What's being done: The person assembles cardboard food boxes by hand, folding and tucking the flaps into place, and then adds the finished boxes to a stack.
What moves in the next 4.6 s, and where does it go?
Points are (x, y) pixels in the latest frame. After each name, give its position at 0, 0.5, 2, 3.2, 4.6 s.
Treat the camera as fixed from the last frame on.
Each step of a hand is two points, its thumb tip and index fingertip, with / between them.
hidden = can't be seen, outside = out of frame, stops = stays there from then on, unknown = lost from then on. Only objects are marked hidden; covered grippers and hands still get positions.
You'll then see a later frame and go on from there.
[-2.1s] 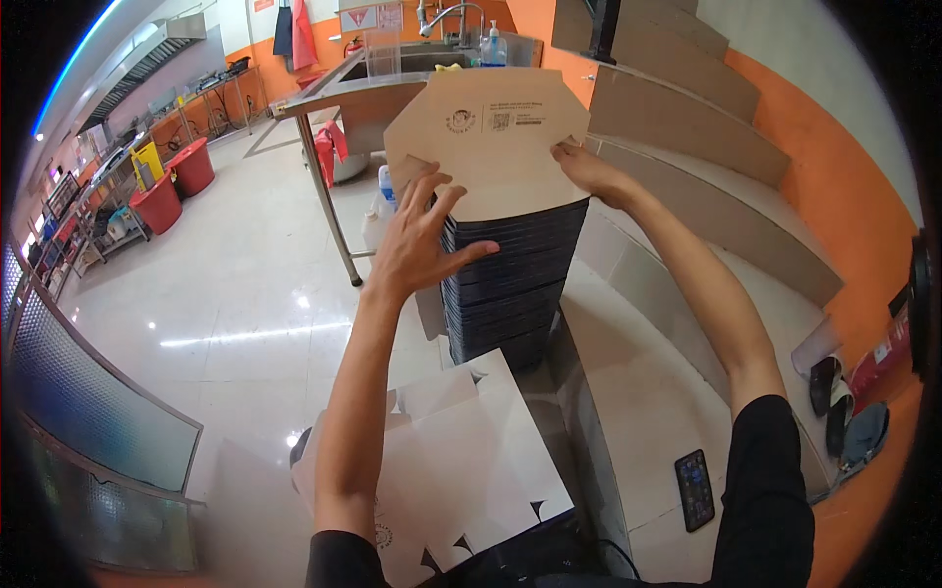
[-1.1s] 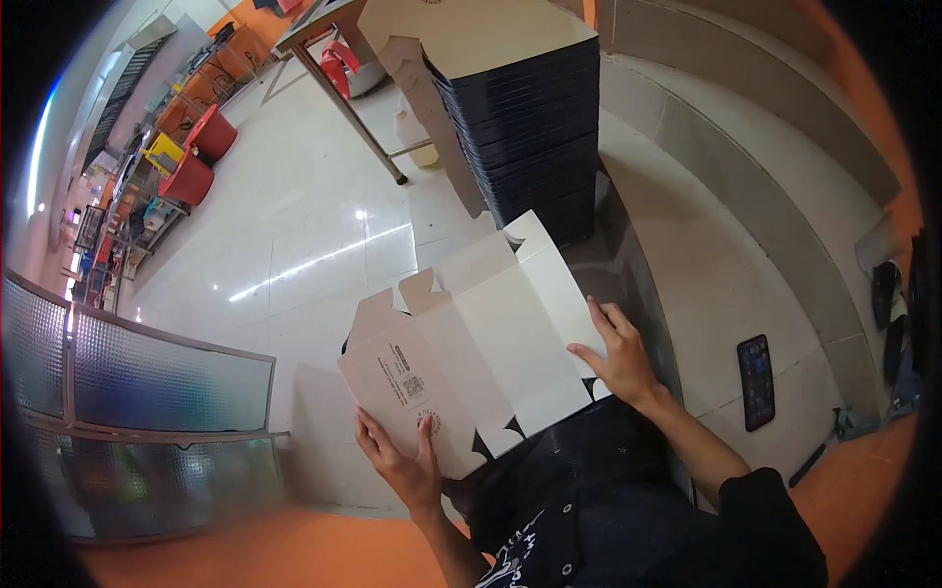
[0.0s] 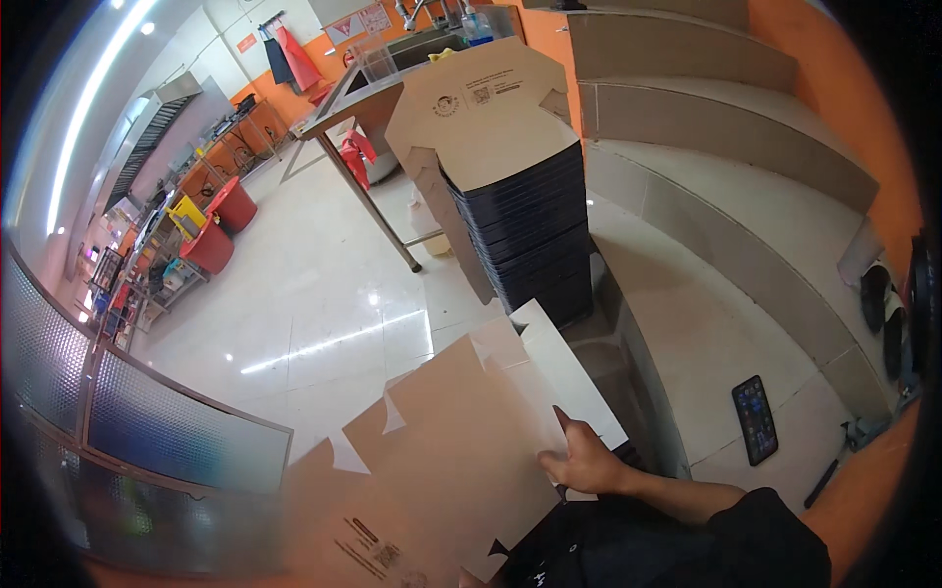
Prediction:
blue and orange cardboard food box: (434, 478) (506, 442) (477, 371) (473, 363) (476, 395)
left hand: (459, 490)/(462, 465) (443, 464)/(465, 452) (505, 399)/(521, 386) (540, 394)/(555, 420) (511, 406)/(521, 405)
right hand: (540, 460)/(538, 425) (530, 470)/(531, 438) (565, 480)/(547, 434) (563, 452)/(560, 410) (548, 467)/(548, 441)

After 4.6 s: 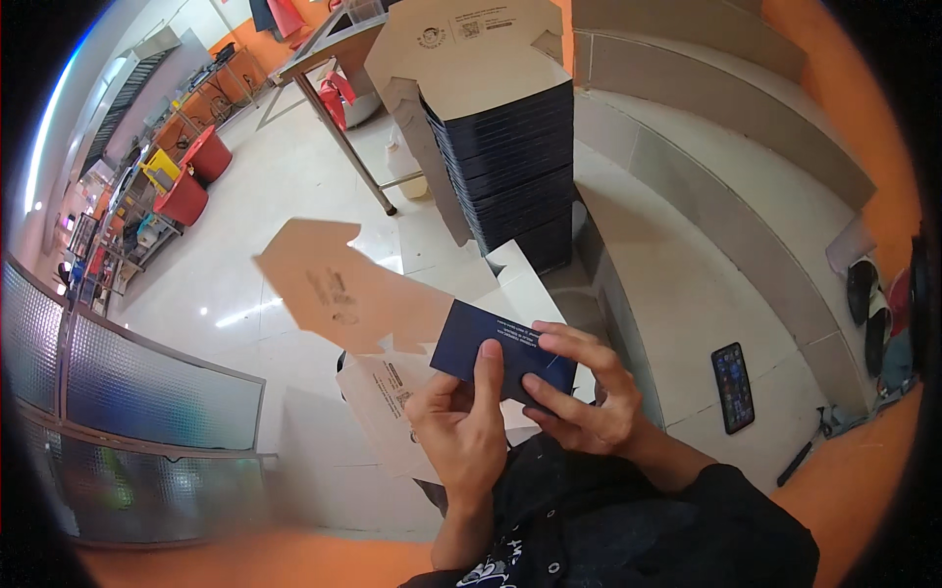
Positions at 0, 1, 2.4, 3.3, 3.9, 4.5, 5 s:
blue and orange cardboard food box: (449, 331) (456, 391) (434, 373) (426, 364) (419, 357) (414, 350) (426, 364)
left hand: (486, 344)/(497, 345) (434, 441)/(459, 414) (414, 423)/(446, 388) (437, 408)/(430, 389) (447, 414)/(410, 395) (469, 414)/(418, 398) (446, 424)/(462, 392)
right hand: (524, 415)/(526, 385) (568, 333)/(542, 355) (504, 479)/(488, 450) (502, 419)/(488, 383) (498, 419)/(482, 380) (498, 437)/(469, 406) (480, 437)/(499, 366)

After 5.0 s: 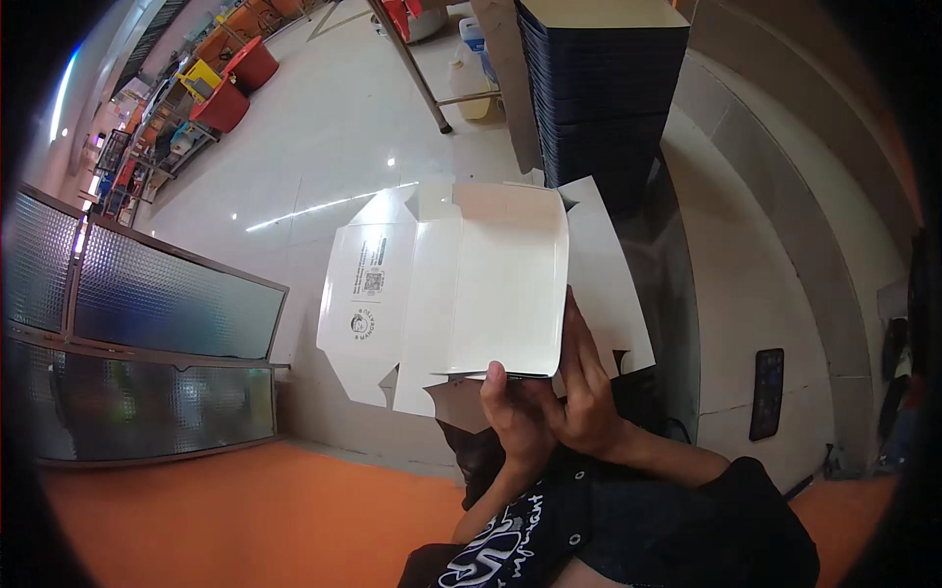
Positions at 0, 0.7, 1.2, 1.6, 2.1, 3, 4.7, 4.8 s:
blue and orange cardboard food box: (478, 294) (439, 291) (548, 270) (546, 288) (497, 317) (490, 318) (476, 321) (476, 320)
left hand: (489, 367)/(509, 331) (554, 364)/(463, 346) (588, 355)/(461, 318) (570, 358)/(463, 323) (460, 355)/(410, 321) (589, 376)/(562, 336) (561, 352)/(548, 311) (560, 351)/(548, 310)
right hand: (523, 387)/(562, 312) (455, 454)/(446, 386) (568, 335)/(569, 328) (544, 357)/(538, 347) (606, 259)/(605, 235) (581, 278)/(578, 278) (564, 305)/(560, 296) (564, 303)/(560, 295)

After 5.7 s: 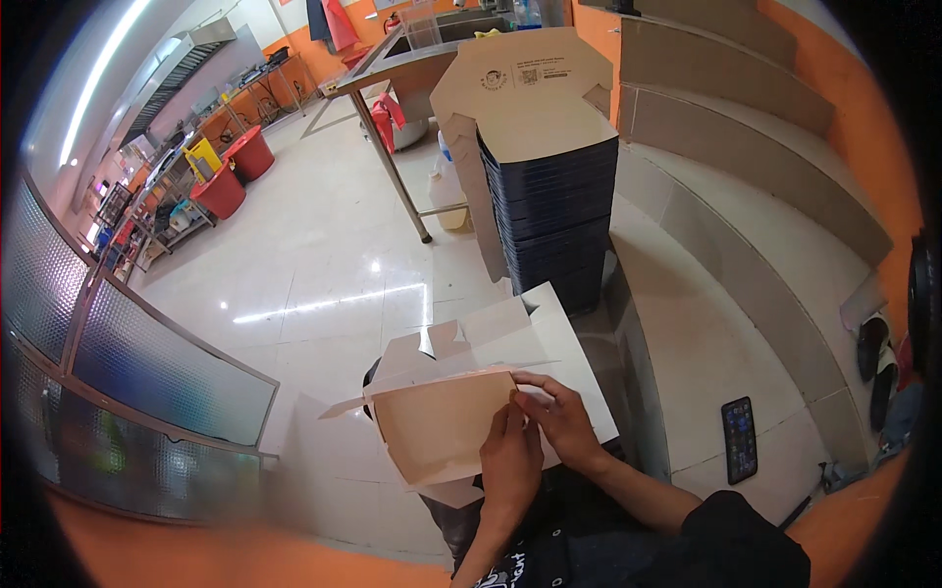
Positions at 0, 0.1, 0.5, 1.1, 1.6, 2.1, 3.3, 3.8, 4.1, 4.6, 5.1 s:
blue and orange cardboard food box: (442, 423) (439, 425) (480, 416) (532, 253) (548, 69) (537, 83) (546, 88) (543, 99) stops
left hand: (532, 426)/(518, 402) (533, 427)/(519, 403) (401, 445)/(377, 414) (456, 278)/(434, 229) (484, 128)/(479, 116) (489, 134)/(483, 131) (514, 142)/(504, 140) (515, 149)/(499, 140) (518, 152)/(492, 138) (495, 155)/(487, 138) (491, 157)/(488, 139)
right hand: (521, 394)/(511, 380) (523, 390)/(509, 378) (552, 376)/(540, 353) (627, 229)/(624, 211) (608, 79)/(608, 79) (609, 91)/(615, 91) (569, 72)/(583, 69) (497, 113)/(507, 97) stops

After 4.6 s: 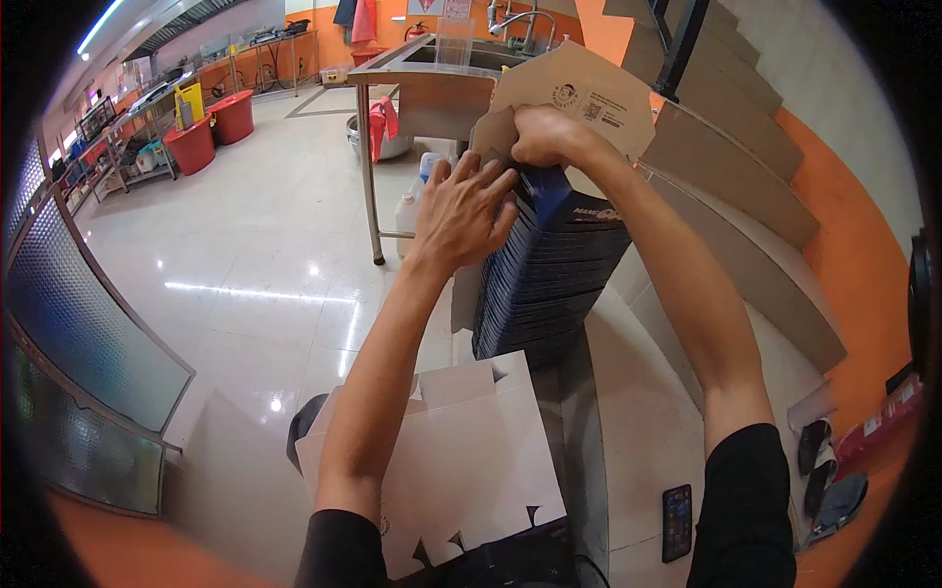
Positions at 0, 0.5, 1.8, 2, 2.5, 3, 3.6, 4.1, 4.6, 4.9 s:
left hand: (510, 201)/(506, 179) (505, 202)/(505, 181) (549, 253)/(538, 220) (548, 252)/(539, 219) (549, 246)/(550, 187) (560, 258)/(564, 209) (563, 252)/(568, 216) (570, 255)/(583, 215) (560, 259)/(535, 177) (560, 261)/(534, 183)
right hand: (524, 149)/(531, 148) (525, 156)/(534, 150) (555, 211)/(571, 199) (556, 214)/(571, 199) (554, 212)/(553, 206) (634, 153)/(622, 171) (619, 161)/(615, 175) (624, 156)/(620, 169) (613, 157)/(620, 168) (613, 159)/(618, 157)

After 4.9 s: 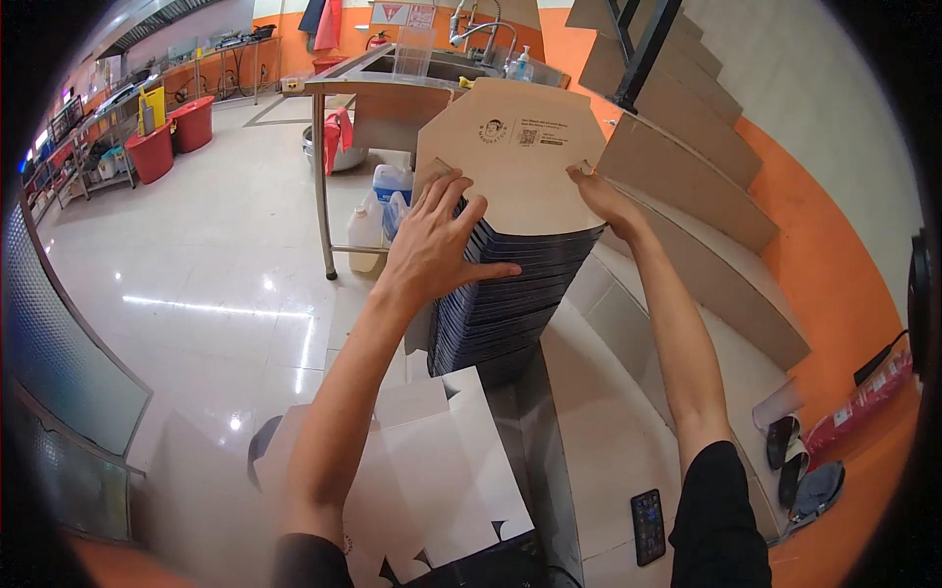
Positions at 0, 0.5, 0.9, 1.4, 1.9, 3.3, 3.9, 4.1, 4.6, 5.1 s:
blue and orange cardboard food box: (518, 173) (526, 176) (539, 175) (539, 175) (493, 153) (505, 170) (532, 219) (509, 193) (525, 188) (525, 188)
tall stack of nested food boxes: (506, 297) (506, 297) (506, 297) (506, 297) (477, 279) (489, 293) (494, 328) (485, 309) (514, 294) (514, 294)
flat cardboard box blank: (419, 475) (419, 475) (419, 475) (393, 473) (399, 477) (420, 474) stops
left hand: (513, 276)/(487, 198) (524, 279)/(528, 206) (324, 426)/(282, 332) (326, 533)/(265, 493) (331, 500)/(285, 434) (406, 208)/(425, 229) (416, 242)/(421, 256) (413, 227)/(420, 241) (413, 194)/(415, 179) (457, 185)/(419, 163)
right hand: (569, 172)/(573, 170) (584, 168)/(578, 178) (535, 430)/(551, 406) (477, 491)/(502, 451) (486, 229)/(494, 195) (492, 392)/(501, 396) (454, 385)/(462, 376) (457, 381)/(468, 378) (596, 284)/(587, 260) (618, 239)/(585, 224)

